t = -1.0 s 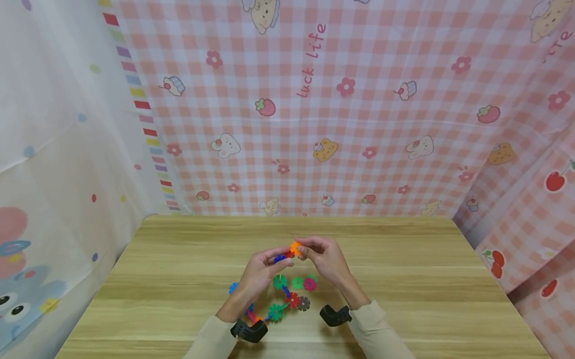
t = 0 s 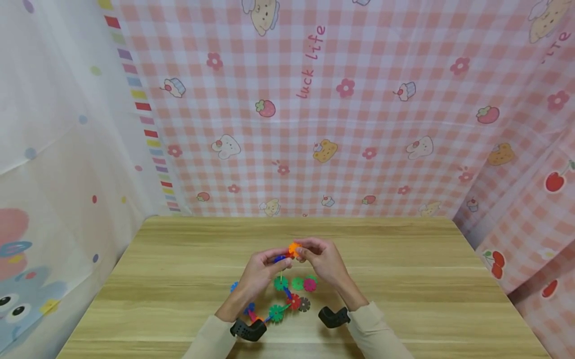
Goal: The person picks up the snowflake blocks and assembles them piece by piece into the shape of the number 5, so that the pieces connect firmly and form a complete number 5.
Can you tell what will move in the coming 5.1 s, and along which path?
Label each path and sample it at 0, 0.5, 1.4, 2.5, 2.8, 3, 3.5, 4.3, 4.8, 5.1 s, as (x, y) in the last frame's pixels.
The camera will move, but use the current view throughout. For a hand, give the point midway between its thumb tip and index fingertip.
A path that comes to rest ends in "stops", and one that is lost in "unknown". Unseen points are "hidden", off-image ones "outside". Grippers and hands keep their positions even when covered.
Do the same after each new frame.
multicolored snowflake block chain: (282, 283) (279, 281) (272, 277) stops
orange snowflake block: (294, 249) (291, 246) (278, 241) stops
pink snowflake block: (310, 285) (310, 285) (310, 285) (311, 284) (313, 282) (315, 277) (305, 256) (294, 242) stops
left hand: (290, 251) (287, 247) (277, 244) (278, 241) stops
right hand: (294, 243) (301, 240) (309, 276) (308, 278) (312, 275) (313, 270) (303, 249) (290, 240) stops

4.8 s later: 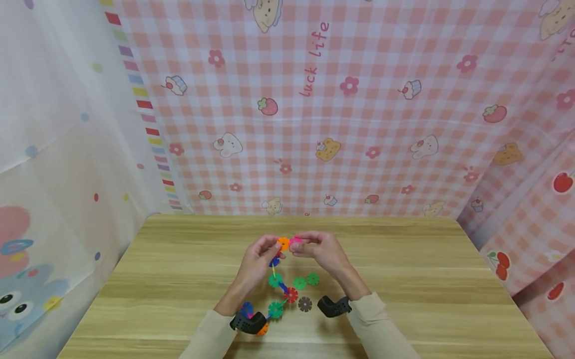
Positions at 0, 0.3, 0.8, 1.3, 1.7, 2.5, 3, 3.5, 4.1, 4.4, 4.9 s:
orange snowflake block: (283, 243) (284, 243) (284, 243) (283, 243) (284, 243) (285, 244) (284, 243) (281, 242) (274, 241) stops
pink snowflake block: (296, 242) (297, 240) (297, 240) (297, 240) (296, 240) (296, 241) (295, 240) (291, 242) (284, 240) (282, 240) (279, 238)
right hand: (292, 238) (292, 235) (292, 234) (294, 234) (293, 235) (294, 236) (292, 235) (295, 237) (300, 262) (297, 269) (296, 277)

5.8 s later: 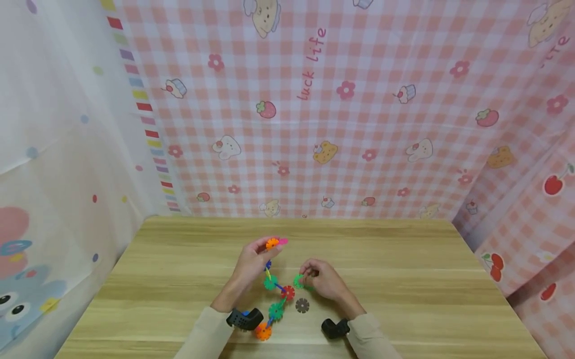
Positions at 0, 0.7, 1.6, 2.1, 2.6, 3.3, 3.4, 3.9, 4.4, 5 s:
orange snowflake block: (272, 243) (274, 245) (277, 247) (276, 248) (275, 248) (275, 248) (273, 247) (267, 245) (261, 243) (260, 244)
pink snowflake block: (283, 241) (285, 243) (288, 245) (287, 246) (285, 246) (285, 246) (284, 246) (277, 244) (271, 240) (270, 240)
light green snowflake block: (299, 280) (299, 246) (298, 243) (297, 244) (295, 245) (295, 246) (294, 245) (287, 241) (280, 237) (278, 237)
right hand: (299, 273) (301, 240) (298, 238) (297, 239) (295, 240) (299, 241) (301, 241) (302, 271) (300, 298) (301, 300)

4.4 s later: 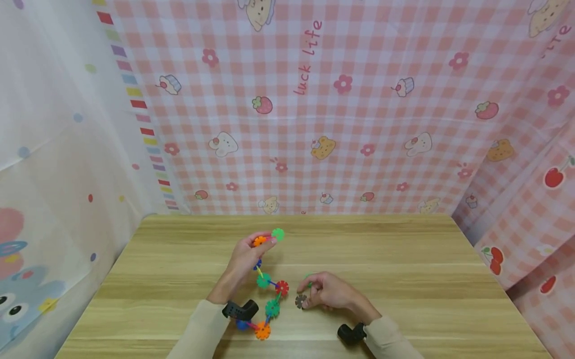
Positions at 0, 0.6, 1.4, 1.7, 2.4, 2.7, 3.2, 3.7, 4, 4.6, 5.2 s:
multicolored snowflake block chain: (263, 280) (263, 281) (265, 281) (265, 281) (269, 283) (271, 285) (276, 285) stops
brown snowflake block: (301, 301) (301, 301) (304, 280) (304, 264) (300, 239) (296, 238) stops
right hand: (299, 295) (300, 297) (299, 275) (301, 259) (296, 235) (293, 236) stops

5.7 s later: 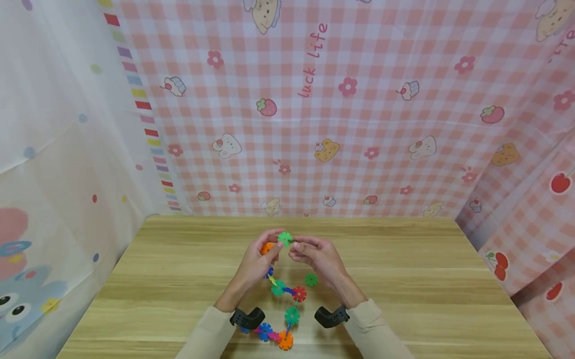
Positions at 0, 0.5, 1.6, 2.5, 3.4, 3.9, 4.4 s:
light green snowflake block: (285, 239) (281, 237) (268, 237) (274, 240) (281, 242) stops
brown snowflake block: (295, 241) (291, 239) (280, 239) (286, 242) (293, 245) stops
light green snowflake block: (311, 280) (311, 280) (311, 279) (309, 264) (304, 245) stops
right hand: (292, 239) (304, 245) (308, 276) (310, 255) (305, 239) stops

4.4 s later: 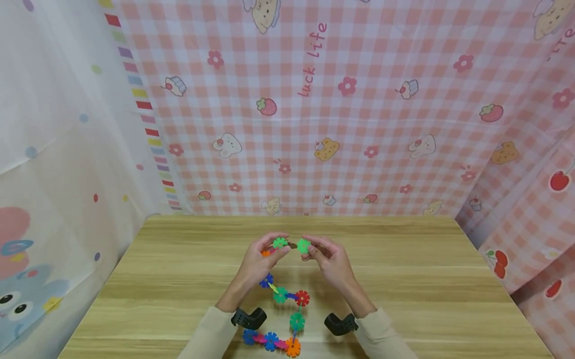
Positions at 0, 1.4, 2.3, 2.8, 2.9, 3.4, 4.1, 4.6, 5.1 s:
multicolored snowflake block chain: (280, 294) (280, 293) (283, 297) (280, 294) (280, 288) (279, 274) (295, 284) stops
orange snowflake block: (266, 252) (265, 252) (269, 252) hidden hidden hidden (262, 295) (265, 300) (265, 300)
light green snowflake block: (279, 242) (278, 242) (281, 243) (272, 241) (266, 238) (248, 237) (253, 279) (254, 286) (253, 285)
brown snowflake block: (292, 245) (290, 244) (292, 245) (282, 240) (276, 236) hidden hidden hidden (256, 277)
light green snowflake block: (303, 245) (299, 246) (301, 247) (292, 240) (286, 234) (265, 225) (259, 260) (258, 268) (258, 268)
left hand: (288, 239) (287, 237) (291, 238) (283, 233) (277, 229) (257, 224) (255, 258) (256, 262) (258, 255)
right hand: (303, 240) (299, 241) (301, 241) (304, 253) (305, 260) (309, 282) (326, 254) (336, 255) (337, 275)

